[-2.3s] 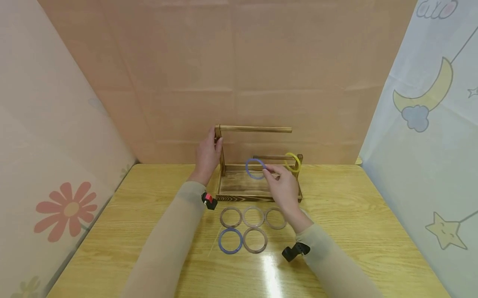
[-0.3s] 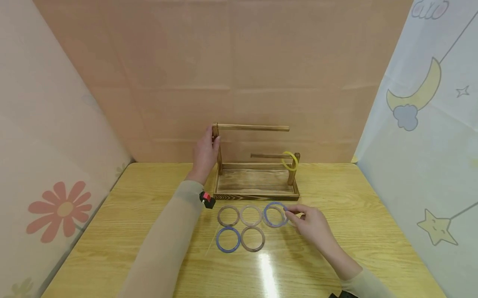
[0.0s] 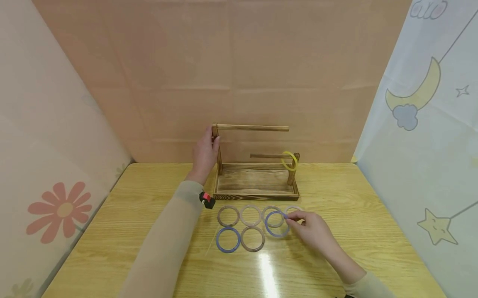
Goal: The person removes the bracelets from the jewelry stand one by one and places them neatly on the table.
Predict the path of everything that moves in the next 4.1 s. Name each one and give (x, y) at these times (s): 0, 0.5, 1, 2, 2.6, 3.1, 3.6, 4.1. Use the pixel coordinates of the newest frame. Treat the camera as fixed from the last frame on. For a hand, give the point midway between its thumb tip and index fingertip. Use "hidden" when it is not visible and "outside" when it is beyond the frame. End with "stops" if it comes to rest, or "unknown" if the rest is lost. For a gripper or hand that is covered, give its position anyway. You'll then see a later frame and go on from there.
blue bracelet: (277, 224) (280, 229) (280, 233) (278, 239) stops
right hand: (290, 222) (291, 226) (291, 232) (289, 236) (290, 233) (294, 215) (295, 198) (297, 184)

